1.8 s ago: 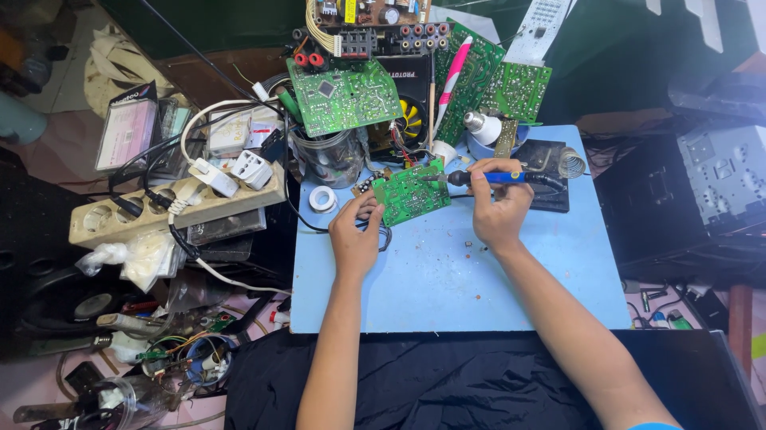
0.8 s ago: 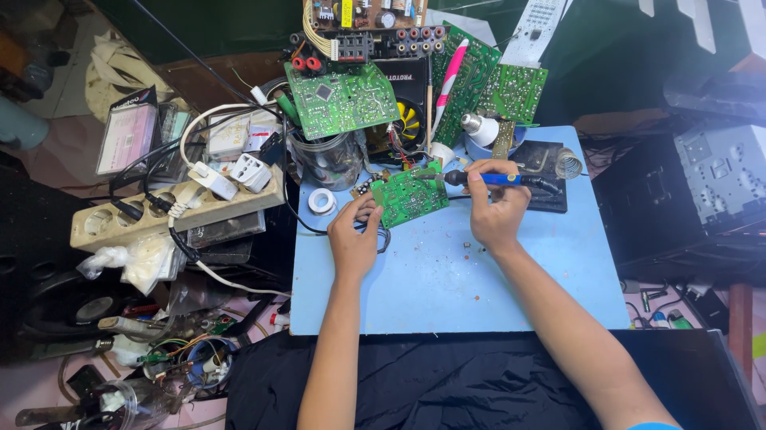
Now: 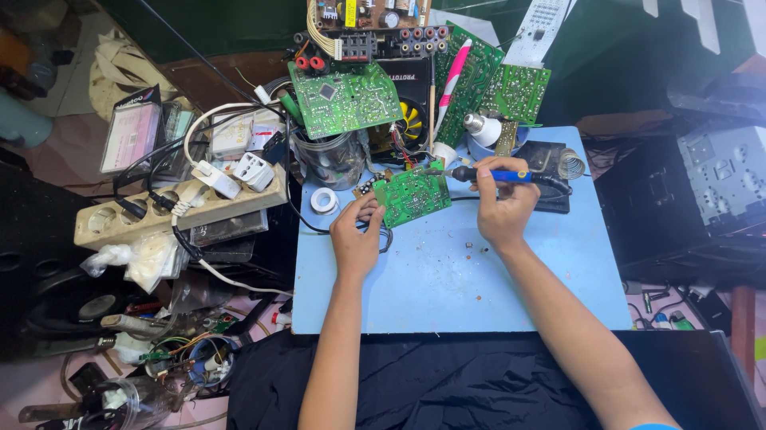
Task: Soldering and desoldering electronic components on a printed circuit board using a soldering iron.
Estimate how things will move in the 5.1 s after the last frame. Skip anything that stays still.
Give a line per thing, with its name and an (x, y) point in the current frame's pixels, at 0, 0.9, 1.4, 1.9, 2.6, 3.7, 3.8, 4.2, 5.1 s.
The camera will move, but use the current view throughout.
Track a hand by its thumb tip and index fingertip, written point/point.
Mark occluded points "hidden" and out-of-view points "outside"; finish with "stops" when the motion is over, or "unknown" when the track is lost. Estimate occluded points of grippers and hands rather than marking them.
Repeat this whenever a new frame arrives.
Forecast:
blue-handled soldering iron: (483, 174) (479, 179) (477, 178) stops
right hand: (481, 165)/(484, 170) (477, 168)/(480, 173) (476, 169)/(479, 175) stops

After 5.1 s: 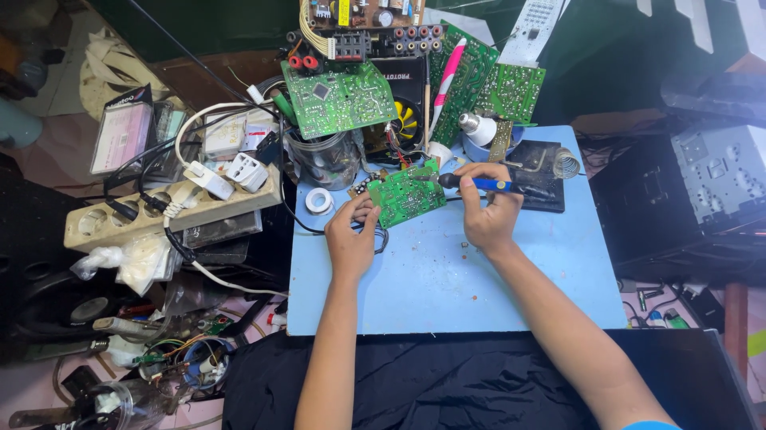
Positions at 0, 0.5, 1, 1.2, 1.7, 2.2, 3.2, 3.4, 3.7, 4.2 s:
right hand: (467, 171)/(470, 178) (458, 177)/(461, 184) (450, 182)/(455, 187) (452, 181)/(455, 187) (450, 181)/(456, 186) (454, 180)/(459, 186) (457, 177)/(462, 183) (455, 179)/(459, 187) stops

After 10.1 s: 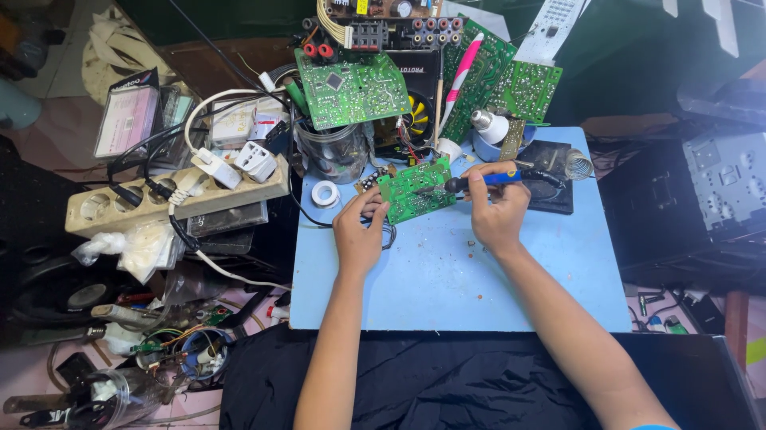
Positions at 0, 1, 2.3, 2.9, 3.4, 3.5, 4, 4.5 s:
right hand: (475, 169)/(477, 177) (459, 175)/(470, 179) stops

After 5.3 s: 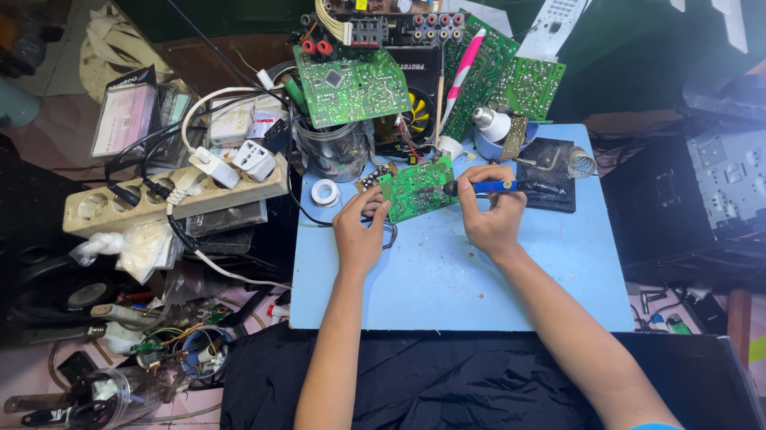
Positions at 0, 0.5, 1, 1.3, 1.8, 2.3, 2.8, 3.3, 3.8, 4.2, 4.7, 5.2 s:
blue-handled soldering iron: (470, 188) (472, 188) (472, 188) (470, 188) (472, 186) (478, 186) (482, 183) stops
left hand: (386, 204)/(382, 189) (386, 203)/(382, 188) (387, 203)/(383, 188) (385, 203)/(382, 187) (386, 202)/(381, 186) (285, 163)/(269, 156) (205, 142)/(195, 143) (205, 145)/(177, 138) (227, 169)/(191, 146) (225, 173)/(180, 140) (224, 177)/(185, 152) (202, 148)/(186, 152)

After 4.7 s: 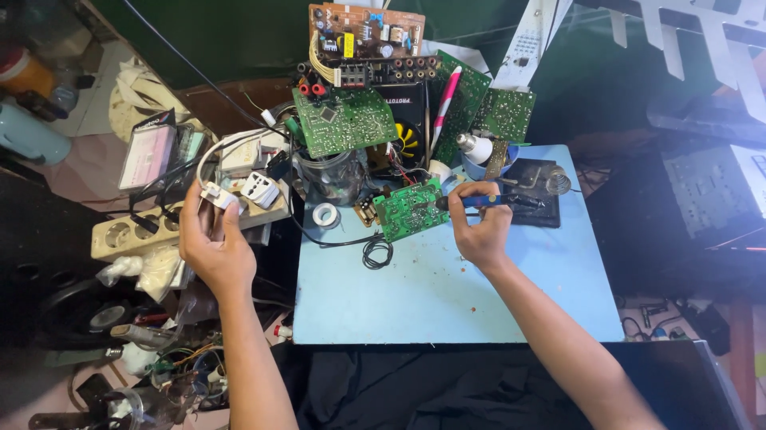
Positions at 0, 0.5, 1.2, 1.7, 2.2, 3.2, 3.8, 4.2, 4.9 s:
blue-handled soldering iron: (464, 202) (464, 199) (466, 199) (465, 198) (458, 199) (442, 220) stops
left hand: (231, 203)/(198, 183) (212, 179)/(199, 183) (196, 181)/(211, 161) (181, 180)/(187, 163) (183, 180)/(181, 166) (189, 182)/(174, 174) (190, 187)/(172, 172) (188, 188)/(173, 175) (209, 188)/(188, 178)
right hand: (454, 194)/(463, 196) (455, 190)/(464, 195) (455, 192)/(463, 196) (456, 191)/(465, 193) (446, 193)/(455, 190) (433, 203)/(446, 192) (445, 193)/(461, 204) (464, 161)/(478, 144) (465, 154)/(477, 134)

